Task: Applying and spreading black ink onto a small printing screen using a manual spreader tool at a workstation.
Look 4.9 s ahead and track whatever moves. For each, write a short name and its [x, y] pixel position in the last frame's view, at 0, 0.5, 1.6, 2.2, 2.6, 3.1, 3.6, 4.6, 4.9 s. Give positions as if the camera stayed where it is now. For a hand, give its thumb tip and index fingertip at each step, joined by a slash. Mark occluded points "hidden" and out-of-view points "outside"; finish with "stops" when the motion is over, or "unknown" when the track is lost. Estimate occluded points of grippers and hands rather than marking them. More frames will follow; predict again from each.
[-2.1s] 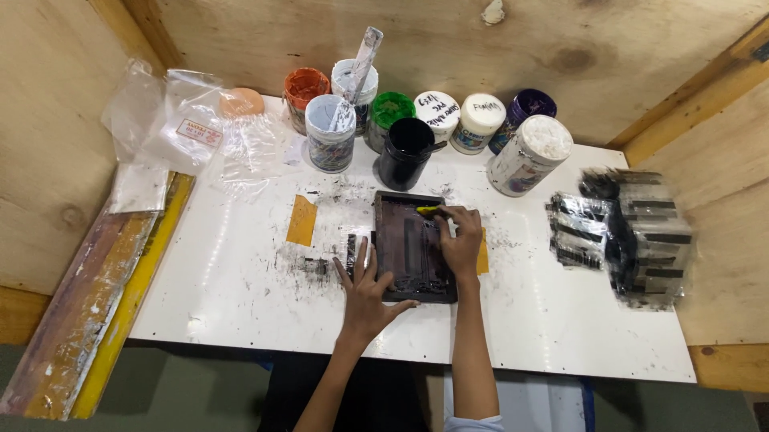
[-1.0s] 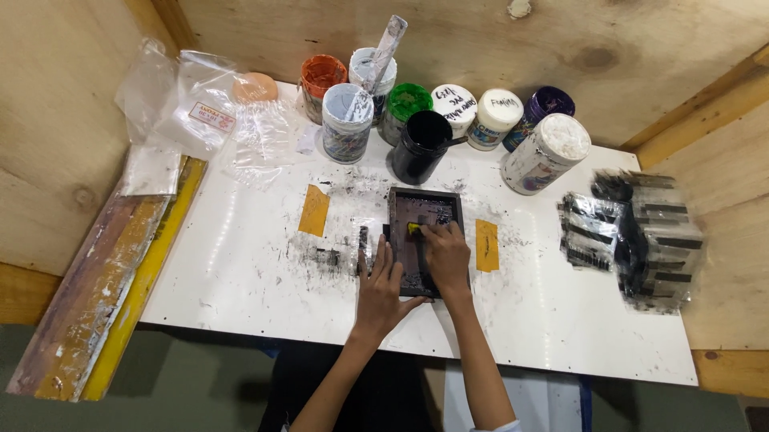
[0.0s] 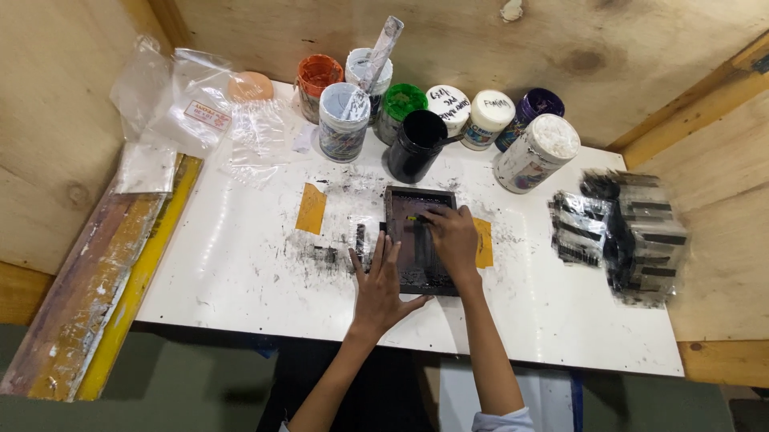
small yellow squeegee: [417, 218] [419, 256] [427, 264] [426, 234] [421, 277] [435, 210] [415, 263] [415, 261] [420, 274]
right hand: [426, 222]/[423, 215] [439, 261]/[425, 256] [445, 274]/[433, 267] [439, 242]/[428, 234] [439, 283]/[430, 277] [441, 216]/[442, 215] [436, 270]/[420, 264] [435, 266]/[421, 261] [433, 279]/[427, 269]

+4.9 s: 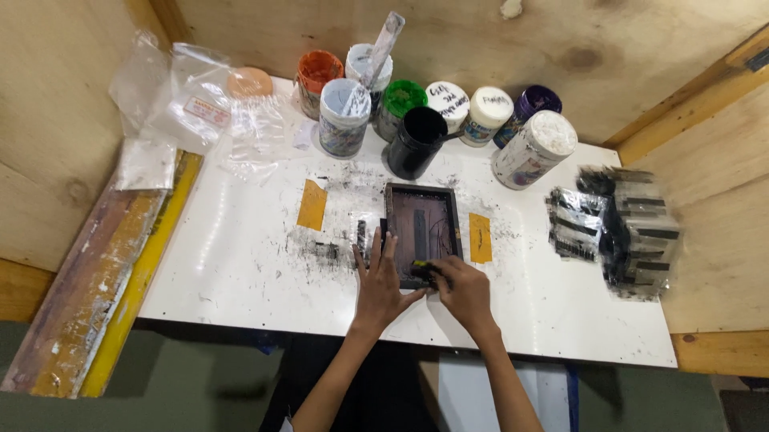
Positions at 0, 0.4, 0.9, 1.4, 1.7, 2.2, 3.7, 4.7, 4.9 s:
small black-framed printing screen: [423, 236] [423, 236] [423, 236] [423, 236] [423, 236] [422, 237] [488, 235] stops
small yellow squeegee: [422, 268] [456, 252] [453, 254] [456, 254] [454, 255] [454, 255] [517, 261] stops
clear plastic sheet with black stripes: [370, 234] [370, 234] [370, 234] [370, 234] [370, 234] [370, 234] [370, 234] [370, 234] [391, 241]
left hand: [428, 288]/[397, 237] [422, 278]/[389, 235] [330, 246]/[323, 229] [330, 251]/[325, 224] [334, 252]/[322, 224] [345, 253]/[322, 223] [351, 255]/[350, 241] [347, 253]/[354, 228] [346, 254]/[355, 229]
right hand: [435, 273]/[429, 263] [456, 258]/[469, 244] [451, 270]/[461, 259] [441, 291]/[454, 267] [440, 292]/[451, 272] [444, 292]/[455, 271] [502, 289]/[518, 277] [409, 219]/[395, 200] [402, 219]/[398, 204]

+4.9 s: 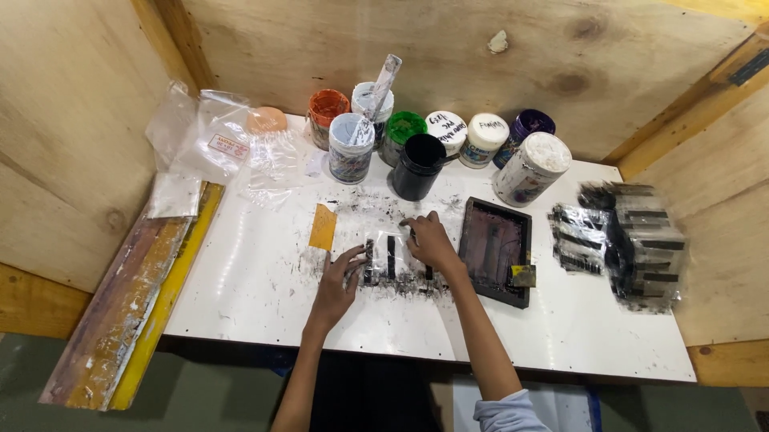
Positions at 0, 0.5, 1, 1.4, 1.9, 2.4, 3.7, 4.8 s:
clear plastic sheet with black stripes: [398, 258] [415, 243] [582, 224] [581, 236] stops
left hand: [356, 272]/[364, 248] [357, 266]/[354, 245] [357, 265]/[346, 241] [357, 263]/[345, 240] [355, 263]/[343, 241] [344, 263]/[335, 247] [283, 207]/[265, 197] [260, 201]/[261, 190]
right hand: [409, 238]/[405, 225] [436, 232]/[437, 230] [599, 234]/[599, 234] [599, 247]/[601, 249] [570, 255]/[584, 249] [568, 262]/[573, 260] [560, 258]/[567, 258] [558, 259]/[559, 259]

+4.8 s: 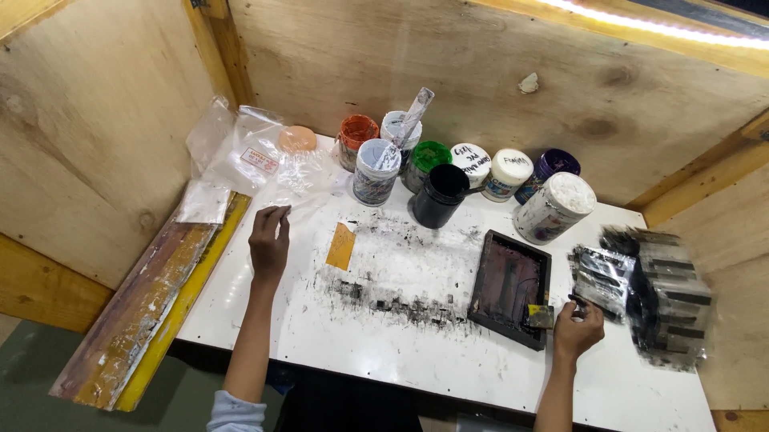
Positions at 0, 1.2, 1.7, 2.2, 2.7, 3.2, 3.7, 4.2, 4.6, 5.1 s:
blank clear plastic sheet: [294, 190] [404, 259] [407, 267] [410, 269] [415, 273] [417, 272] [418, 269] [452, 276] stops
left hand: [284, 216]/[287, 206] [378, 261]/[362, 225] [375, 266]/[392, 259] [394, 286]/[404, 276] [411, 296]/[414, 279] [426, 316]/[430, 289] [427, 314]/[437, 287] [417, 298]/[415, 280] [418, 303]/[421, 283] [420, 302]/[423, 279]
right hand: [576, 303]/[577, 303] [570, 304]/[571, 308] [569, 303]/[570, 300] [568, 303]/[571, 300] [572, 305]/[576, 301] [572, 306]/[575, 299] [565, 328]/[571, 319] [537, 334]/[559, 312] [535, 334]/[550, 313] [532, 337]/[558, 337]

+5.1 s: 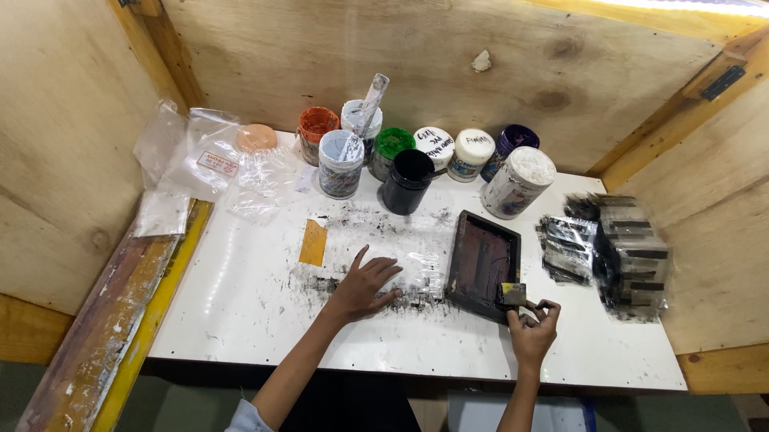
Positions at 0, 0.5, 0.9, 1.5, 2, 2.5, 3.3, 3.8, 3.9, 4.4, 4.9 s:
small black-framed printing screen: [484, 266] [417, 271] [384, 262] [377, 267] stops
small yellow squeegee: [513, 294] [451, 291] [417, 279] [411, 286] [408, 285] [408, 283] [387, 246] [387, 246] [387, 245] [384, 246] [382, 252]
left hand: [401, 293]/[402, 270] [398, 336]/[380, 277] [365, 314]/[349, 276] [365, 317]/[343, 284] [363, 316]/[341, 285] [370, 319]/[336, 276] [378, 320]/[349, 271] stops
right hand: [512, 312]/[536, 309] [449, 314]/[471, 304] [413, 300]/[433, 288] [410, 304]/[421, 284] [410, 305]/[419, 286] [418, 291]/[426, 284] [389, 249]/[391, 239] [388, 249]/[389, 240] [388, 249]/[388, 240] [387, 245]/[387, 239] [391, 260]/[385, 251]

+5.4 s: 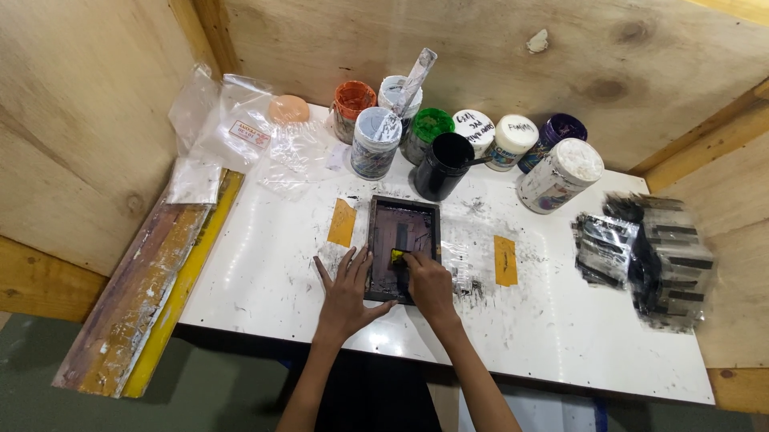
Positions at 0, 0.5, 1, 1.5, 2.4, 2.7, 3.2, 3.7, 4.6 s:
small yellow squeegee: [400, 258] [397, 277] [404, 230] [394, 246] [400, 246] [402, 224] [393, 258] [398, 264] [394, 248]
right hand: [412, 269]/[405, 259] [410, 285]/[400, 276] [413, 232]/[413, 228] [408, 257]/[399, 245] [411, 253]/[410, 250] [414, 227]/[412, 219] [405, 269]/[397, 258] [411, 274]/[405, 265] [406, 257]/[399, 246]

